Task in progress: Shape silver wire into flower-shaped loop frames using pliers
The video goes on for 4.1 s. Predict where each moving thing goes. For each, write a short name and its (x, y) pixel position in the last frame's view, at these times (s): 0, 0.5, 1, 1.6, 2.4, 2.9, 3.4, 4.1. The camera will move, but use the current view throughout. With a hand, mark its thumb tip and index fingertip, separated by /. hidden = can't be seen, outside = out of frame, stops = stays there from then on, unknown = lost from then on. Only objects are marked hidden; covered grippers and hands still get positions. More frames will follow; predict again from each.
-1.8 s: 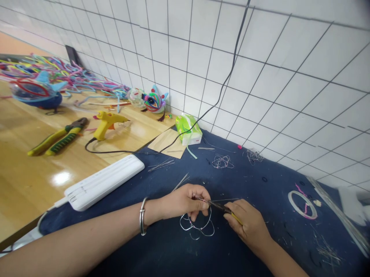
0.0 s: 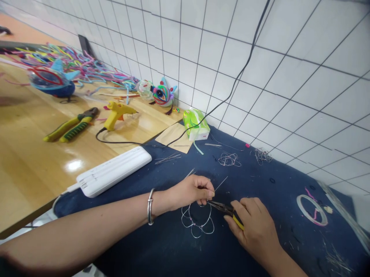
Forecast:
left hand: (215, 194)/(213, 196) (216, 193)/(214, 195) (216, 193)/(212, 195) (217, 193)/(212, 196) (216, 193)/(213, 196) (213, 191)/(213, 195) (214, 200)/(215, 206) (214, 199)/(215, 204)
right hand: (230, 217)/(232, 206) (229, 215)/(232, 205) (229, 215)/(231, 204) (228, 215)/(231, 204) (225, 216)/(231, 206) (225, 216)/(227, 211) (225, 219)/(236, 228) (228, 216)/(237, 223)

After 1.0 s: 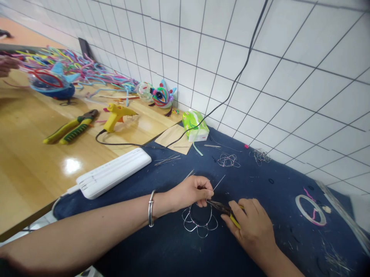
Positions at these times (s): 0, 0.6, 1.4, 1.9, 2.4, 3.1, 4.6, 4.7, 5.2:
yellow-handled needle-nose pliers: (227, 211) (226, 211) (226, 211) (227, 211) (229, 214) (231, 213) (234, 208) (234, 208) (239, 201)
silver wire flower frame: (199, 218) (202, 219) (198, 219) (200, 213) (199, 221) (204, 219) (212, 210) stops
left hand: (215, 194)/(211, 195) (216, 194)/(211, 196) (215, 194)/(212, 197) (212, 191)/(212, 195) (213, 201)/(214, 207) (213, 200)/(214, 204) (215, 195)/(213, 196) (216, 195)/(213, 197) (213, 193)/(214, 196)
right hand: (228, 215)/(230, 205) (227, 215)/(230, 205) (225, 217)/(231, 207) (225, 216)/(226, 211) (224, 220)/(235, 229) (227, 217)/(236, 224) (237, 214)/(242, 201) (237, 214)/(241, 201) (237, 207)/(239, 199)

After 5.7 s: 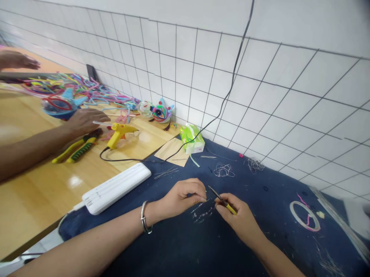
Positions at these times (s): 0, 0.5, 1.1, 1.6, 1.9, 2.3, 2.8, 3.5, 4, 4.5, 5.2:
yellow-handled needle-nose pliers: (223, 202) (230, 203) (224, 208) (223, 208) (223, 210) (223, 210) (223, 209) (220, 212) (223, 209) (222, 208) (224, 205)
silver wire flower frame: (203, 211) (204, 212) (203, 213) (202, 212) (201, 220) (196, 224) (196, 216) (191, 220) (194, 215) (195, 210) (193, 210)
left hand: (205, 199)/(206, 202) (201, 201)/(203, 203) (202, 201)/(202, 206) (202, 199)/(202, 206) (202, 200)/(201, 205) (204, 201)/(202, 201) (204, 202)/(204, 198) (203, 199)/(202, 203) (202, 193)/(201, 197) (202, 192)/(201, 196) (203, 191)/(202, 194)
right hand: (219, 206)/(217, 203) (228, 210)/(229, 198) (223, 216)/(224, 203) (224, 214)/(224, 205) (224, 215)/(224, 207) (223, 215)/(223, 208) (224, 214)/(222, 209) (220, 215)/(219, 224) (221, 214)/(221, 210) (221, 214)/(222, 210) (223, 212)/(225, 203)

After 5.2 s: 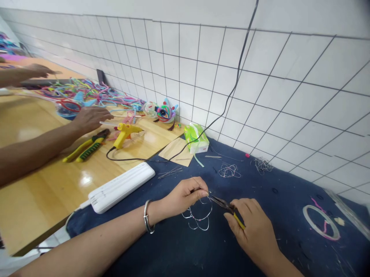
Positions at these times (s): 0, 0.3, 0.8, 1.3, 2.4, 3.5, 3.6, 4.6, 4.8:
silver wire flower frame: (197, 212) (198, 214) (199, 215) (199, 216) (201, 217) (203, 217) (203, 217) (209, 213) (210, 213)

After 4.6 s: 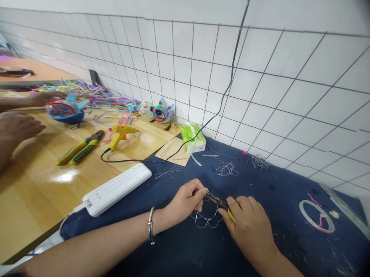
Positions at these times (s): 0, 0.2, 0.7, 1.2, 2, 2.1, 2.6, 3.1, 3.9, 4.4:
silver wire flower frame: (206, 212) (207, 212) (203, 212) (202, 211) (201, 213) (201, 213) (199, 214) (198, 215) (202, 217) (203, 220)

